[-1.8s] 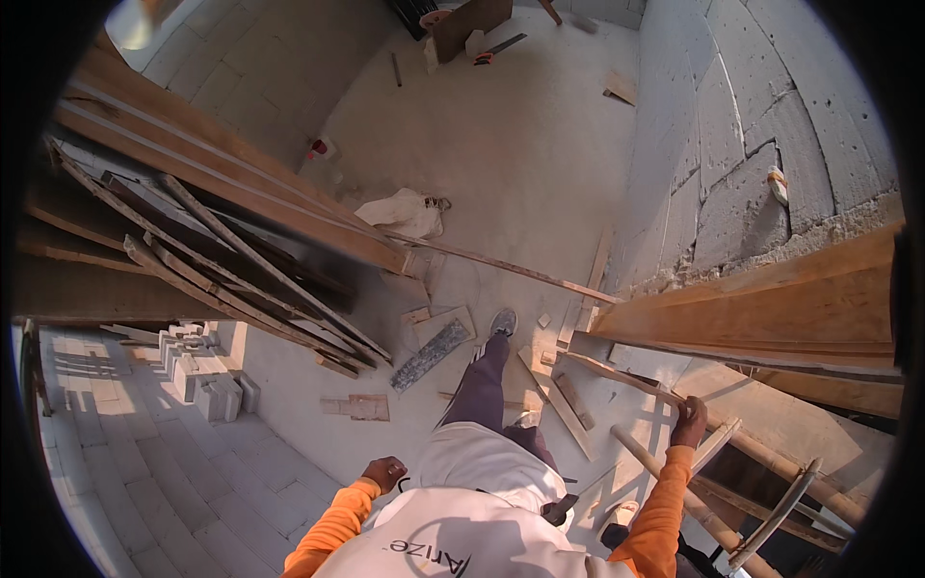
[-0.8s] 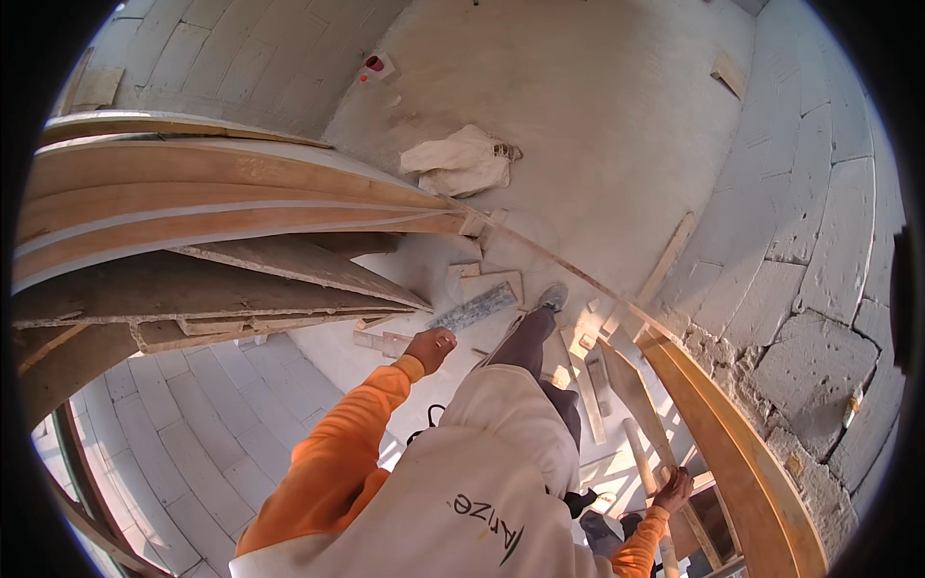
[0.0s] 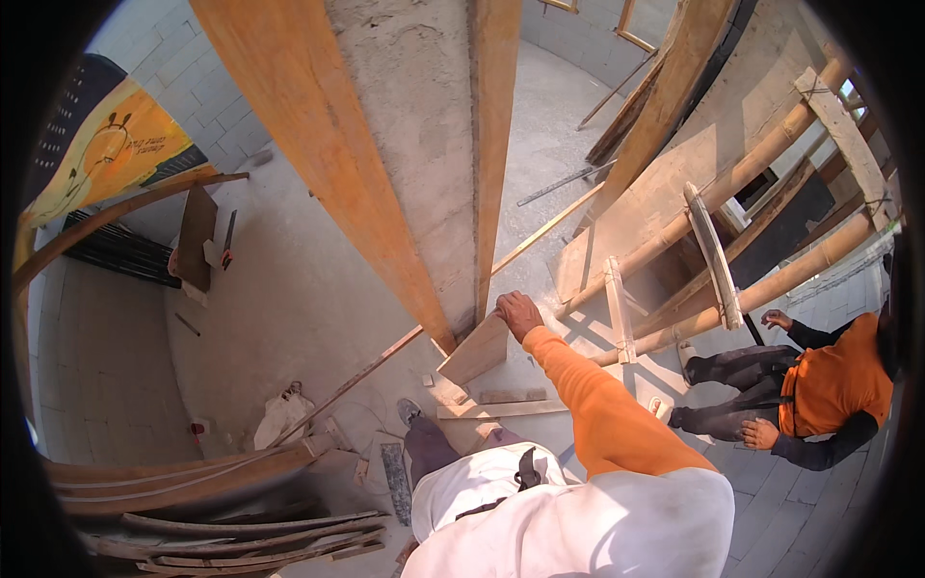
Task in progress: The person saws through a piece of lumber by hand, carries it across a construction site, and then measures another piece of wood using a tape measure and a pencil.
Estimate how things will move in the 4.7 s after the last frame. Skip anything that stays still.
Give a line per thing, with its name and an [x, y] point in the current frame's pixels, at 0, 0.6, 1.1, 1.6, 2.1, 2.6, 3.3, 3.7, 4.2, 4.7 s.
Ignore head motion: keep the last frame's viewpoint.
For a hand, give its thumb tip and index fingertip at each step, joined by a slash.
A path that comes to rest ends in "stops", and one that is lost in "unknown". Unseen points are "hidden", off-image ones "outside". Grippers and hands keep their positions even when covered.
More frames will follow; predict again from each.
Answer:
left hand: [419, 539]/[419, 540] [407, 538]/[403, 536] [419, 538]/[411, 534] [403, 534]/[404, 531] outside outside outside outside outside outside
right hand: [494, 314]/[497, 305] [550, 448]/[555, 435] [565, 480]/[570, 472] [545, 435]/[549, 424] [567, 485]/[573, 474] [559, 467]/[564, 460] [524, 453]/[523, 446] [467, 510]/[463, 501] [409, 555]/[407, 546] outside/[329, 575]

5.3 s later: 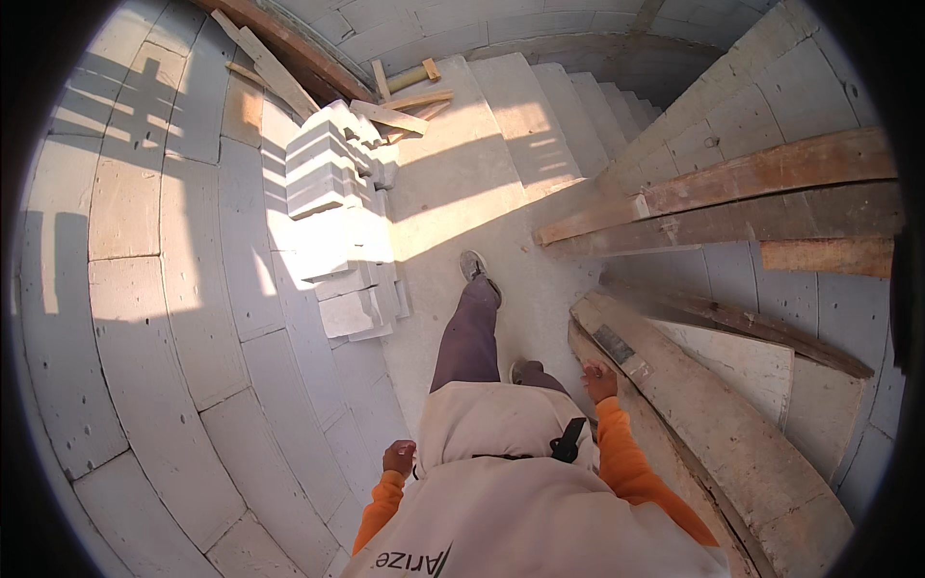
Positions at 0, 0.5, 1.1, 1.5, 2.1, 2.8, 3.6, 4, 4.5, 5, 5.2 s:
long wide plywood plank: hidden hidden hidden [598, 450] [598, 450] [598, 450] [598, 450] [598, 450] [660, 564] [636, 568] [638, 567]
left hand: [410, 445]/[410, 444] [377, 210]/[379, 213] [378, 151]/[378, 157] [431, 34]/[430, 38] [481, 49]/[479, 54] [453, 62]/[450, 63] [530, 195]/[525, 191] [580, 250]/[572, 244] [591, 262]/[585, 254] [596, 299]/[593, 289] [600, 301]/[598, 291]
right hand: [582, 367]/[583, 361] [572, 319]/[570, 310] [551, 170]/[557, 178] [489, 175]/[494, 190] [399, 178]/[404, 185] [355, 226]/[357, 232] [395, 315]/[395, 318] [481, 392]/[479, 395] [610, 476]/[611, 491] [641, 480]/[652, 501] [640, 480]/[655, 499]

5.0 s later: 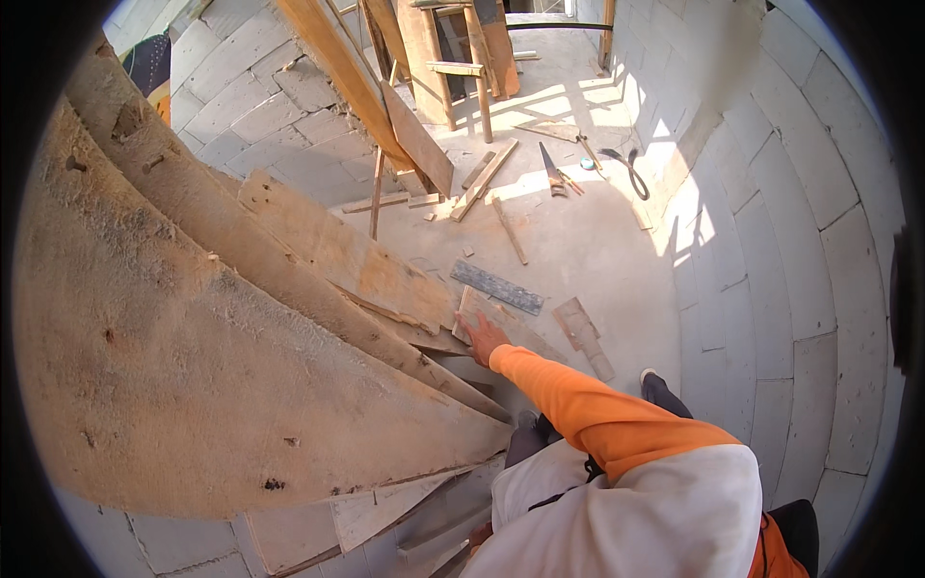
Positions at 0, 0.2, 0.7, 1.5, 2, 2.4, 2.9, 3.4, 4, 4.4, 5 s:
long wide plywood plank: [509, 329] [505, 326] [507, 318] [596, 226] [574, 157] [527, 123] [505, 89] [560, 65] [619, 94] [634, 103] [651, 107]
left hand: [491, 517]/[491, 519] [488, 514]/[487, 517] [486, 520]/[488, 523] [606, 417]/[607, 422] [625, 369]/[627, 374] [601, 316]/[603, 322] [540, 227]/[526, 241] [565, 175]/[557, 205] [575, 145]/[562, 145] [577, 147]/[568, 145] [591, 151]/[578, 148]
right hand: [473, 350]/[458, 312] [474, 349]/[455, 314] [471, 337]/[452, 312] [588, 276]/[578, 274] [573, 209]/[578, 214] [563, 124]/[563, 131] [548, 82]/[548, 91] [535, 76]/[526, 67] [567, 114]/[557, 110] [566, 114]/[560, 111] [569, 121]/[562, 119]

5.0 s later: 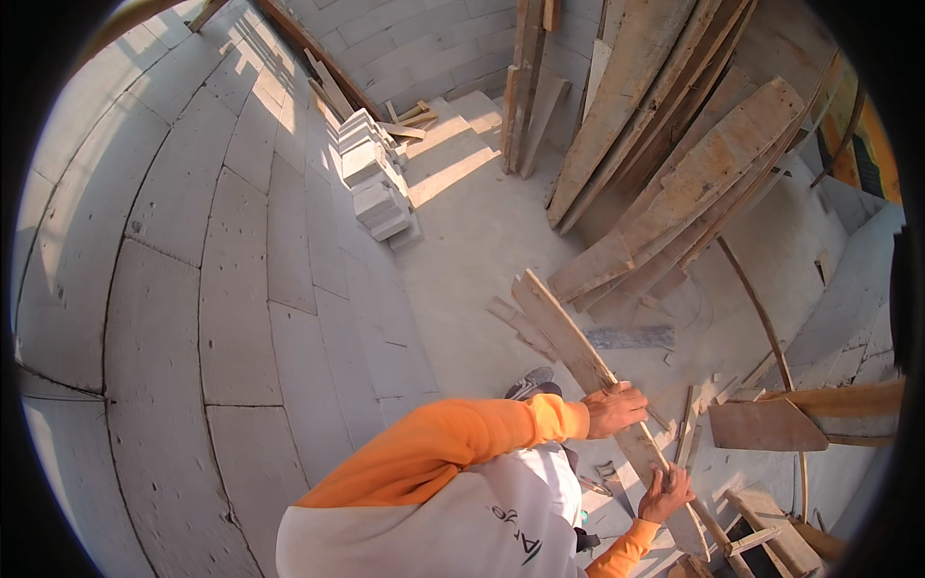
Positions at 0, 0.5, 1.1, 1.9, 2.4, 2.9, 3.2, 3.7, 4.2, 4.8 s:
long wide plywood plank: [614, 402] [603, 365] [563, 272] [495, 125] [475, 84] [454, 73] [461, 75] [464, 88] stops
left hand: [625, 429]/[645, 416] [459, 303]/[456, 289] [391, 277]/[395, 280] [400, 197]/[401, 202] [374, 128]/[374, 130] [322, 86]/[312, 85] [316, 88]/[312, 85] [322, 70]/[308, 74] [320, 78]/[307, 77] [313, 81]/[301, 87]
right hand: [656, 468]/[665, 467] [636, 405]/[647, 404] [594, 305]/[602, 310] [524, 123]/[531, 126] [495, 75]/[500, 76] [470, 58]/[475, 58] [473, 59]/[478, 59] [477, 74]/[481, 75] [483, 72]/[488, 74] [480, 68]/[486, 69]

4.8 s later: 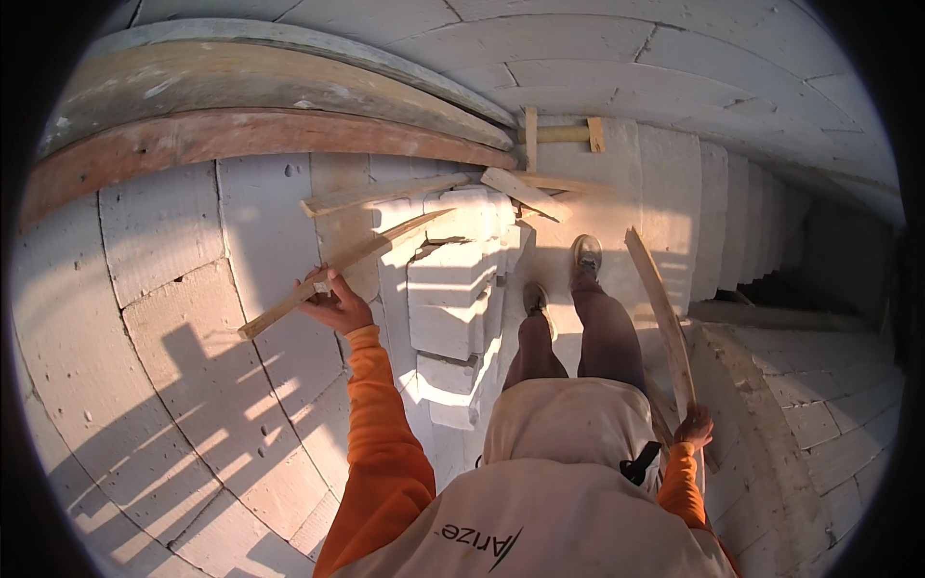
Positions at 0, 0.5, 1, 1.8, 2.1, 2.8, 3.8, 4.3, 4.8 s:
long wide plywood plank: [671, 340] [674, 332] [711, 330] [598, 401] [589, 513] [576, 561] [578, 567] [545, 575] outside
narrow pale board with a stepped end: [354, 260] [410, 246] [478, 229] [649, 381] [616, 423] [604, 476] [601, 483] [573, 519] [527, 560]
left hand: [330, 273]/[297, 280] [285, 282]/[294, 296] [320, 225]/[334, 237] [579, 276]/[594, 254] [626, 374]/[652, 362] [650, 473]/[666, 474] [669, 509]/[669, 511] [608, 567]/[602, 567] outside
right hand: [690, 405]/[693, 408] [690, 398]/[694, 396] [716, 399]/[714, 412] [636, 517]/[635, 519] [598, 545]/[600, 546] [566, 574]/[568, 575] [556, 571]/[553, 573] [517, 574]/[515, 574] outside

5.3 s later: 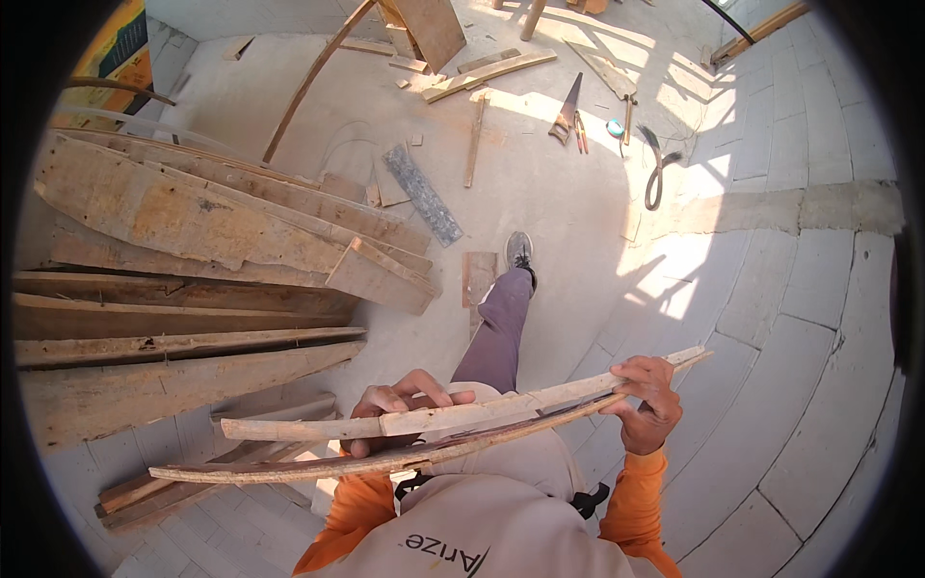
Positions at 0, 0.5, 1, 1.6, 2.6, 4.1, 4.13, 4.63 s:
long wide plywood plank: [455, 448] [552, 264] [565, 164] [521, 173] [516, 160] [514, 152] [516, 150] [508, 161]
narrow pale board with a stepped end: [462, 416] [540, 177] [526, 149] [505, 178] hidden hidden hidden hidden
pink and teal tape measure: [614, 129] [614, 129] [614, 129] [614, 129] [614, 129] [541, 158] [541, 159] [544, 185]
left hand: [353, 444]/[401, 415] [463, 184]/[509, 149] [483, 189]/[490, 189] [481, 207]/[493, 208] [469, 197]/[467, 210] [495, 161]/[488, 164] [500, 160]/[490, 161] [556, 185]/[537, 173]
right hand: [595, 410]/[618, 389] [649, 157]/[654, 148] [588, 87]/[587, 85] [529, 111]/[530, 107] [500, 168]/[495, 160] [543, 157]/[534, 152] [543, 158]/[534, 153] [551, 178]/[541, 181]

